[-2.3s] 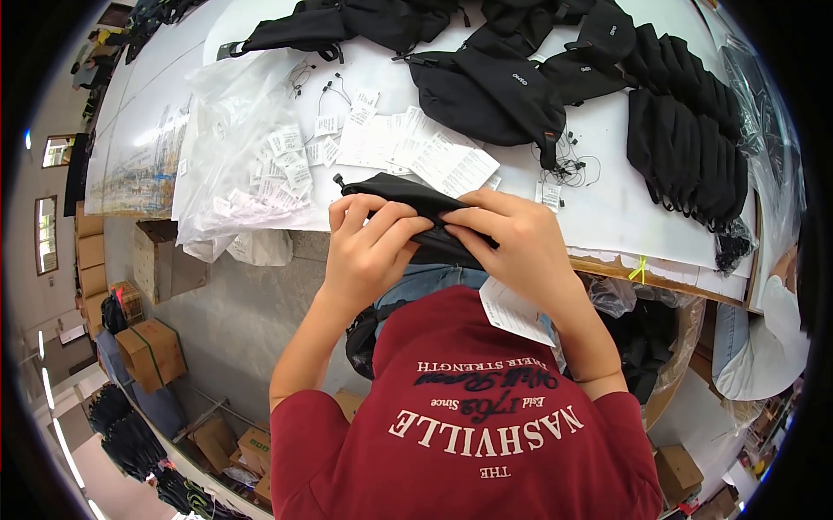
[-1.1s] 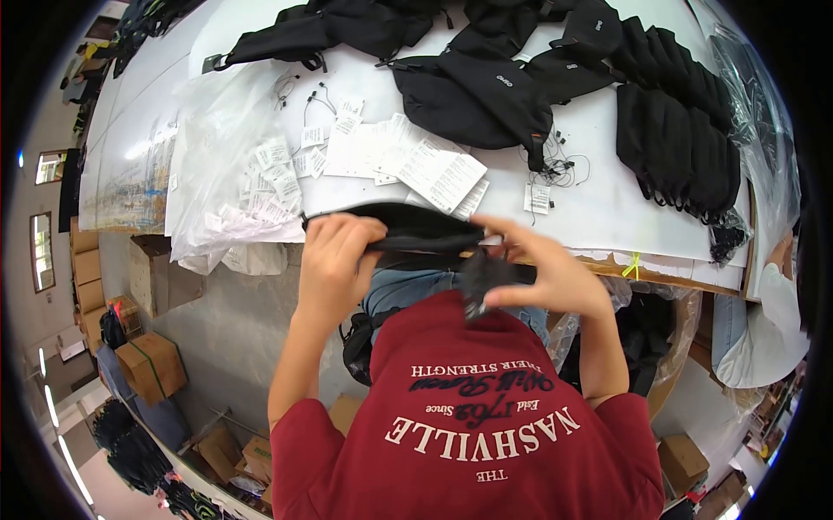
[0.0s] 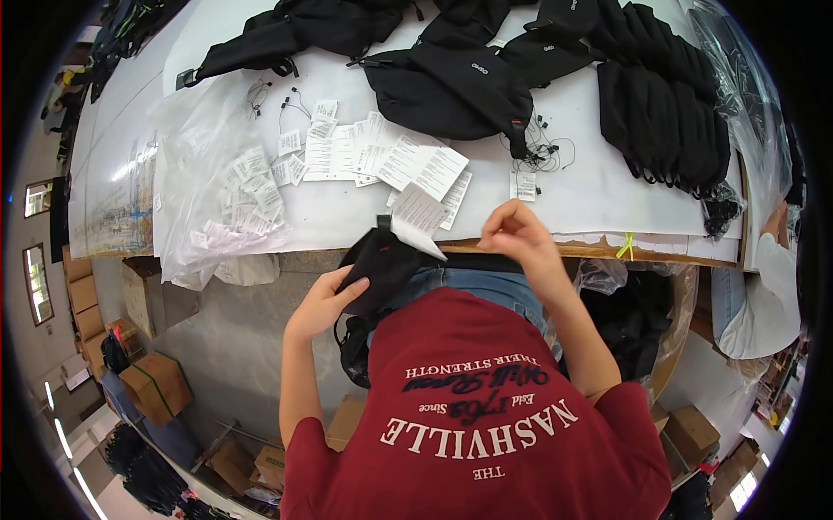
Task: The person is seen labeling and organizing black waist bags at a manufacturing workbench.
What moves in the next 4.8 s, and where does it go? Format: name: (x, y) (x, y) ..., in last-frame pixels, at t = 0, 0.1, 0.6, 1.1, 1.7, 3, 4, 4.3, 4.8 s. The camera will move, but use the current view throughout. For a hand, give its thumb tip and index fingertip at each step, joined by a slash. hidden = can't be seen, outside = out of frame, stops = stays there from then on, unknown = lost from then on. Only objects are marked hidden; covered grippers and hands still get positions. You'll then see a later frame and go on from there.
black zippered pouch: (377, 270) (386, 277) (414, 320) (409, 339) (415, 294) (469, 276) (429, 245) (415, 208) (378, 194)
black and white hang tag: (418, 218) (419, 214) (423, 280) (421, 288) (539, 165) hidden hidden hidden hidden
left hand: (366, 279)/(375, 275) (371, 287)/(380, 278) (395, 336)/(414, 323) (376, 354)/(391, 345) (387, 303)/(396, 288) (465, 299)/(469, 286) (392, 202)/(387, 192) (353, 204)/(324, 157) (350, 192)/(371, 171)
right hand: (498, 240)/(497, 225) (468, 265)/(470, 213) (442, 279)/(401, 247) (423, 322)/(402, 300) (540, 165)/(523, 169) (482, 282)/(496, 280) (486, 275)/(495, 256) (474, 251)/(482, 232) (482, 207)/(462, 215)

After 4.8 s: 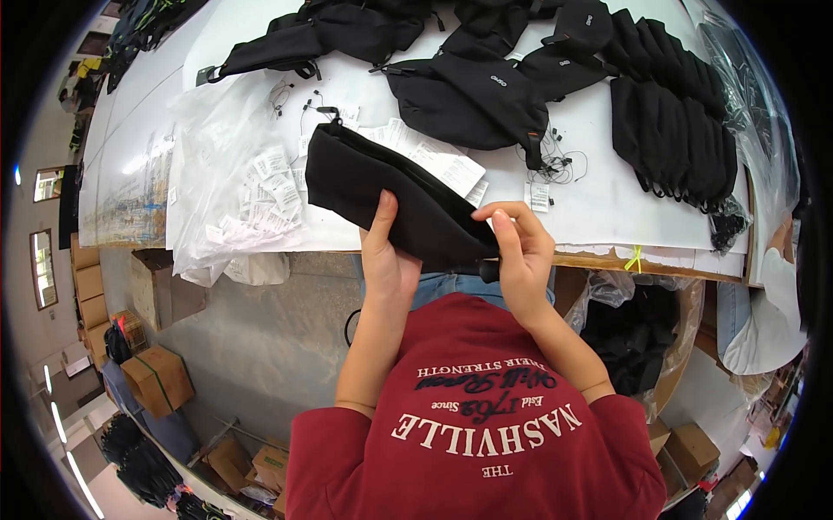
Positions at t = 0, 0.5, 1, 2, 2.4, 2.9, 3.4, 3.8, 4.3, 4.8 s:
black zippered pouch: (397, 198) (479, 233) (470, 230) (419, 184) (413, 189) (407, 181) (435, 143) (448, 136) (478, 169) (457, 144)
left hand: (370, 195)/(390, 176) (484, 238)/(481, 212) (468, 217)/(479, 204) (391, 156)/(417, 169) (389, 164)/(418, 164) (377, 159)/(412, 164) (436, 209)/(451, 190) (441, 207)/(456, 195) (453, 226)/(466, 214) (435, 200)/(457, 193)
right hand: (498, 214)/(478, 222) (521, 170)/(516, 145) (514, 187)/(524, 181) (454, 275)/(463, 266) (454, 277)/(462, 267) (451, 264)/(460, 257) (476, 228)/(489, 221) (469, 233)/(479, 228) (519, 179)/(533, 181) (470, 228)/(482, 222)

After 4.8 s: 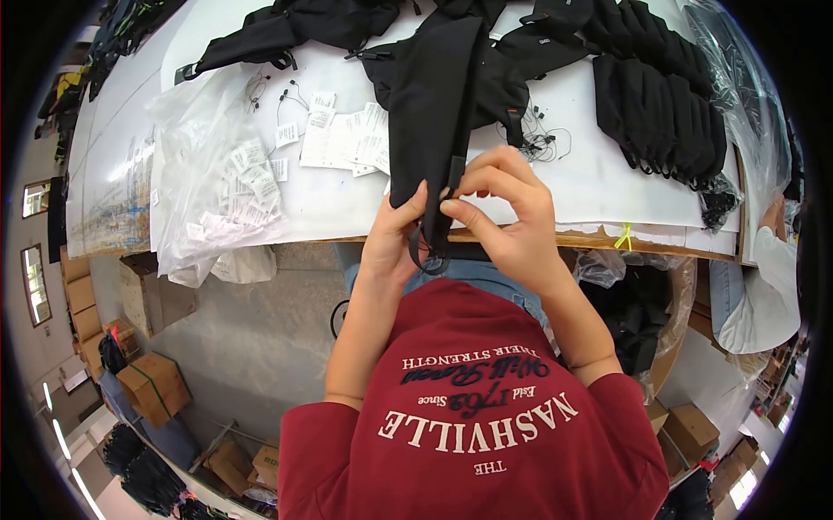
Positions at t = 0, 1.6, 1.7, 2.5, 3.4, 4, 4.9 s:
black zippered pouch: (432, 123) (427, 132) (428, 132) (423, 159) (444, 161) (425, 155) (472, 198)
left hand: (413, 182)/(436, 175) (415, 186)/(440, 185) (415, 187)/(440, 185) (433, 229)/(455, 194) (432, 235)/(451, 204) (421, 209)/(444, 196) (420, 206)/(381, 150)
right hand: (449, 207)/(462, 201) (456, 211)/(464, 202) (455, 212)/(464, 202) (464, 212)/(471, 199) (470, 209)/(484, 193) (456, 250)/(466, 237) (525, 203)/(528, 149)

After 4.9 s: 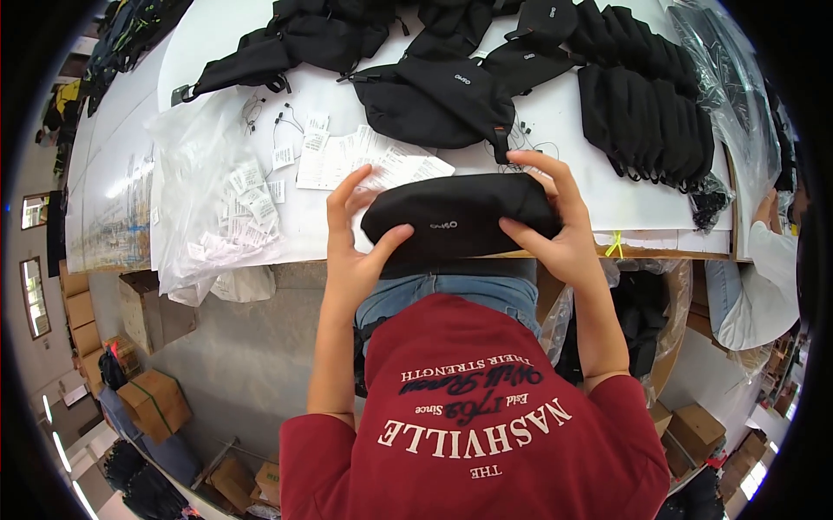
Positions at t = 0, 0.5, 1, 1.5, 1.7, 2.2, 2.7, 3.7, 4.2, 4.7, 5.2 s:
black zippered pouch: (458, 218) (517, 237) (726, 143) (710, 148) stops
black and white hang tag: (416, 169) (416, 169) (416, 169) (416, 169) (417, 176) (394, 193) (434, 210) (427, 236) (437, 245) (439, 254) (442, 256)
black tag string: hidden hidden hidden hidden (539, 157) (565, 144) (492, 199) (477, 250) (487, 233) (473, 266) hidden
left hand: (410, 226)/(371, 172) (438, 245)/(443, 204) (368, 212)/(374, 197) (399, 195)/(364, 167) (392, 197)/(356, 166) (372, 204)/(356, 195) (456, 219)/(442, 200) (453, 276)/(455, 256) (454, 279)/(455, 263) (446, 289)/(457, 276) (449, 281)/(461, 273)
right hand: (511, 219)/(512, 166) (566, 234)/(557, 205) (724, 176)/(739, 161) (665, 160)/(673, 148) (564, 177)/(566, 169) (593, 131)/(595, 130) (493, 206)/(496, 199) (476, 280)/(487, 251) (473, 283)/(485, 256) (472, 293)/(482, 271) (471, 306)/(478, 277)

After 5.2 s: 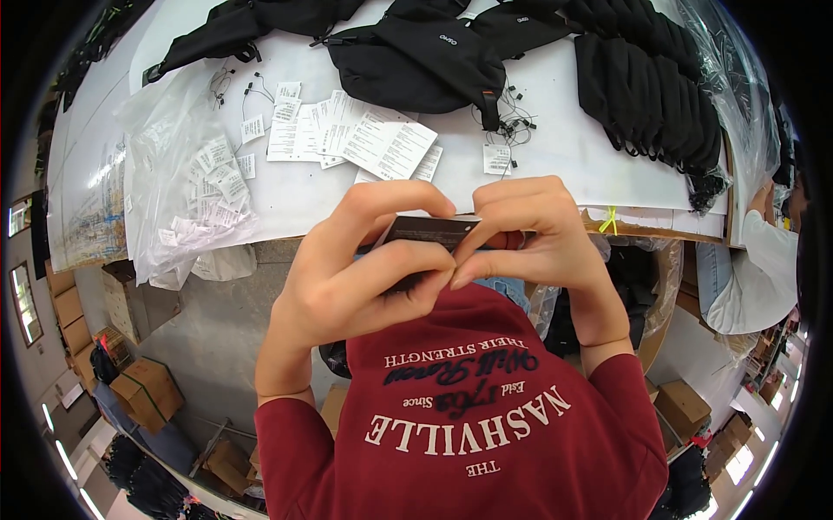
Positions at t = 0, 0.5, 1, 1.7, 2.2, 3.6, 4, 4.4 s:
black and white hang tag: (423, 238) (420, 251) (420, 253) (412, 231) (423, 247) (428, 223) (437, 234) (441, 249)
left hand: (432, 261)/(446, 255) (440, 280)/(458, 267) (433, 265)/(453, 265) (433, 267)/(433, 251) (435, 253)/(428, 258) (442, 222)/(429, 203) (444, 236)/(448, 225) (458, 255)/(450, 244)
right hand: (457, 289)/(465, 256) (456, 288)/(461, 264) (454, 284)/(453, 267) (475, 277)/(471, 269) (483, 197)/(477, 191) (464, 213)/(470, 208) (470, 211)/(476, 207) (471, 227)/(482, 211)

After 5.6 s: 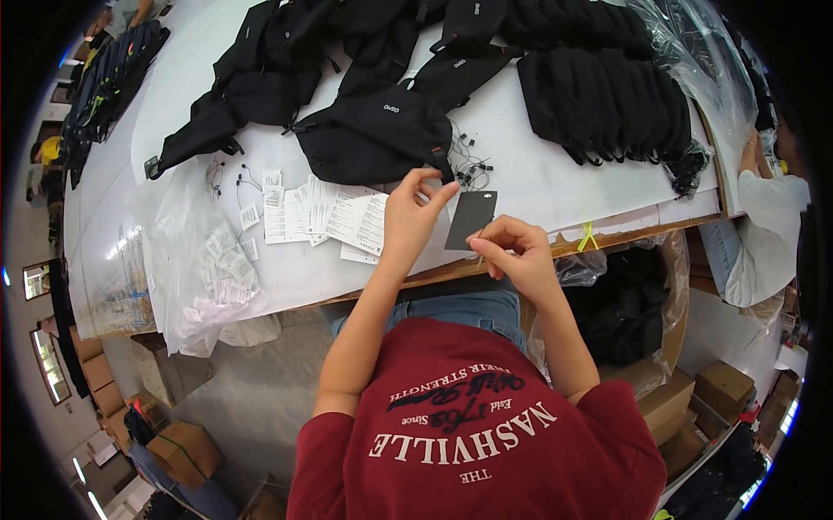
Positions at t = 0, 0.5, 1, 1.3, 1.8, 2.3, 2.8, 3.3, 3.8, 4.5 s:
black zippered pouch: (391, 126) (404, 135) (403, 153) (401, 159) (401, 159) (401, 159) (401, 159) (401, 159) (401, 159) (394, 135)
black and white hang tag: (471, 220) (456, 220) (430, 234) (444, 229) (435, 226) (432, 229) (432, 233) (434, 233) (437, 245) (440, 247)
black tag string: (479, 247) (451, 200) (430, 219) (441, 221) (438, 231) (439, 236) (439, 242) (429, 240) (436, 243) hidden
left hand: (457, 186)/(441, 181) (438, 204)/(436, 190) (416, 219)/(421, 209) (378, 220)/(378, 212) (423, 240)/(422, 235) (432, 251)/(428, 249) (431, 254)/(424, 251) (424, 252)/(419, 251) (430, 255)/(422, 255) (477, 299)/(471, 292)
right hand: (474, 242)/(475, 246) (464, 214)/(464, 211) (441, 227)/(440, 220) (466, 218)/(467, 207) (449, 231)/(447, 226) (447, 228)/(448, 234) (445, 232)/(451, 239) (435, 244)/(444, 245) (437, 238)/(448, 245) (412, 187)/(409, 148)

